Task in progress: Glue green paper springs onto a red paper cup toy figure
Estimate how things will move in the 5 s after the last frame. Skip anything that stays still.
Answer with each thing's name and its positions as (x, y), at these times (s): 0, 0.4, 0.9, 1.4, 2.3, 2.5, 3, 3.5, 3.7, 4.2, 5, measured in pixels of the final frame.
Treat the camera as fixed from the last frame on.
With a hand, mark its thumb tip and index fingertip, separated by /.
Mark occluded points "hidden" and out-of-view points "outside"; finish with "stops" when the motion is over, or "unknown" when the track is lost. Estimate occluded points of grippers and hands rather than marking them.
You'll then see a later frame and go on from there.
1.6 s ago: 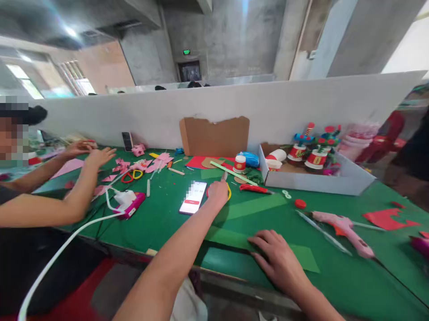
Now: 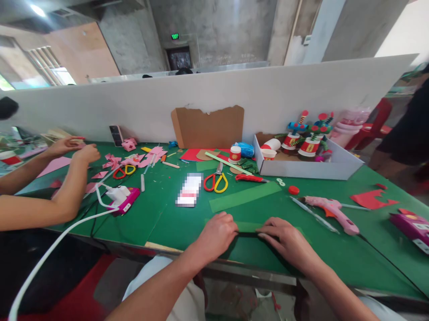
left hand: (235, 231)/(234, 236) (235, 229)/(236, 235) (235, 229)/(231, 235) (236, 228)/(232, 233) (234, 232)/(230, 237) (234, 228)/(229, 233) (234, 228)/(228, 231) (234, 225)/(229, 231) (234, 226)/(230, 231) (233, 225)/(233, 223) (237, 232)/(254, 230)
right hand: (259, 231)/(253, 233) (257, 232)/(254, 235) (260, 231)/(262, 238) (255, 228)/(259, 238) (258, 234)/(257, 239) (257, 231)/(260, 235) (257, 230)/(262, 233) (256, 229)/(262, 232) (256, 229)/(261, 231) (257, 228)/(262, 231) (292, 226)/(295, 229)

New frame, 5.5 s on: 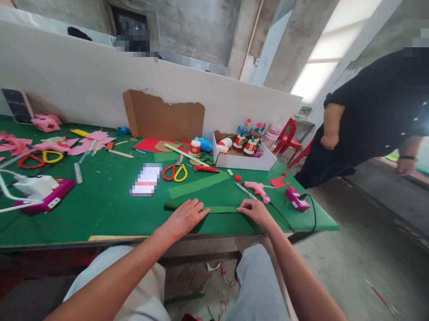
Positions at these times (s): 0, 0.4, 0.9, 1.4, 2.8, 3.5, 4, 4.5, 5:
green paper strip: (212, 210) (210, 209) (211, 209) (206, 208) (205, 208) (202, 209) (204, 210) (203, 209) (208, 210)
left hand: (199, 213)/(208, 211) (197, 213)/(207, 210) (197, 213)/(209, 210) (198, 215)/(203, 213) (179, 220)/(192, 211) (160, 217)/(175, 216) (165, 216)/(175, 218) (166, 217)/(173, 219) (102, 289)/(116, 278)
right hand: (237, 209)/(241, 212) (238, 206)/(239, 211) (238, 206)/(240, 210) (198, 235)/(205, 208) (191, 237)/(192, 209) (193, 222)/(190, 200) (195, 218)/(192, 215) (195, 218)/(192, 216) (257, 255)/(255, 245)

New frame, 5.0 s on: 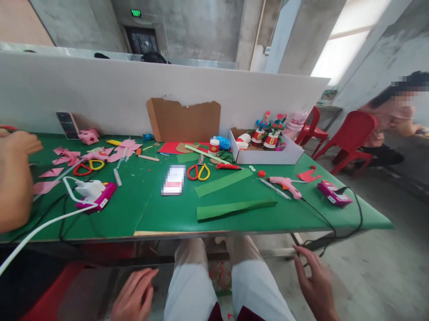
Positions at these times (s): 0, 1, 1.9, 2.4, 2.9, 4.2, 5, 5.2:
left hand: (150, 278)/(159, 269) (215, 213)/(219, 216) (213, 213)/(217, 219) (212, 213)/(217, 219) (212, 213)/(218, 217) (213, 213)/(217, 214) (207, 210)/(205, 212) (207, 209)/(205, 212)
right hand: (295, 255)/(291, 244) (227, 211)/(223, 213) (228, 209)/(226, 213) (228, 210)/(225, 213) (228, 212)/(223, 215) (226, 213)/(223, 213) (224, 207)/(226, 207) (224, 207)/(226, 207)

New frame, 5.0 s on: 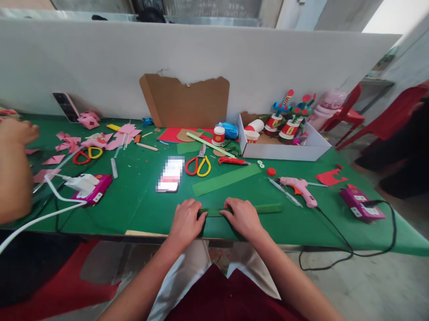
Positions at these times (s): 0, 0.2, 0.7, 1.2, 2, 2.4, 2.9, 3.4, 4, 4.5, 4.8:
green paper strip: (228, 211) (229, 211) (229, 211) (224, 207) (224, 208) (224, 208) (224, 208) (223, 208) (222, 207) (233, 194) (233, 194)
left hand: (203, 211)/(201, 213) (202, 211)/(200, 214) (203, 209)/(201, 213) (194, 204)/(191, 207) (202, 206)/(199, 209) (201, 205)/(198, 209) (201, 205)/(199, 208) (202, 204)/(199, 207) (207, 203)/(207, 199) (238, 243)/(231, 206) (237, 244)/(231, 210)
right hand: (221, 210)/(224, 210) (221, 210)/(225, 211) (222, 209)/(225, 210) (215, 205)/(217, 205) (236, 204)/(238, 210) (236, 203)/(239, 208) (236, 204)/(239, 207) (231, 212)/(227, 214) (215, 236)/(214, 209) (221, 236)/(214, 210) (238, 231)/(238, 205)

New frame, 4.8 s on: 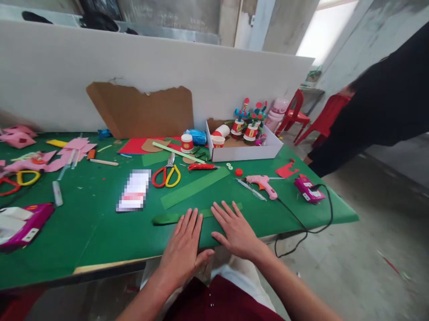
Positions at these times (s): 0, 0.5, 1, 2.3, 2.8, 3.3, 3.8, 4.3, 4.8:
green paper strip: (198, 186) (198, 186) (198, 186) (198, 186) (198, 186) (203, 181) (203, 181) (203, 176) (203, 215)
left hand: (211, 248)/(203, 214) (214, 239)/(206, 209) (202, 220)/(200, 199) (189, 215)/(191, 197) (190, 219)/(182, 201) (194, 191)/(193, 191) (191, 187)/(195, 187) (192, 185)/(195, 179) (192, 216)/(195, 217)
right hand: (211, 234)/(209, 209) (218, 222)/(218, 195) (193, 219)/(197, 196) (190, 214)/(187, 199) (224, 207)/(226, 191) (189, 225)/(191, 200) (190, 223)/(194, 201) (190, 223)/(193, 201) (212, 225)/(203, 209)

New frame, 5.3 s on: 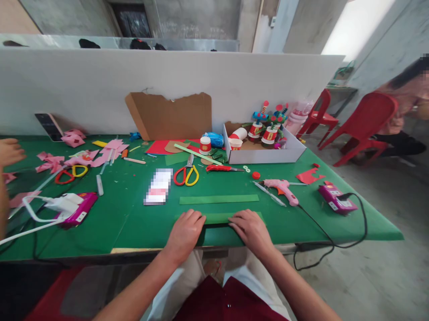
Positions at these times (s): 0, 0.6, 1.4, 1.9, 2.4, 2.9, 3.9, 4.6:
left hand: (200, 222)/(204, 223) (191, 215)/(187, 222) (189, 215)/(186, 222) (189, 216)/(187, 220) (197, 221)/(222, 219) (193, 221)/(222, 219) (193, 221)/(220, 219) (230, 252)/(218, 215)
right hand: (229, 222)/(225, 221) (245, 215)/(248, 220) (246, 211)/(249, 215) (246, 211)/(249, 215) (249, 214)/(252, 212) (261, 210)/(257, 206) (234, 242)/(231, 215) (235, 240)/(228, 217)

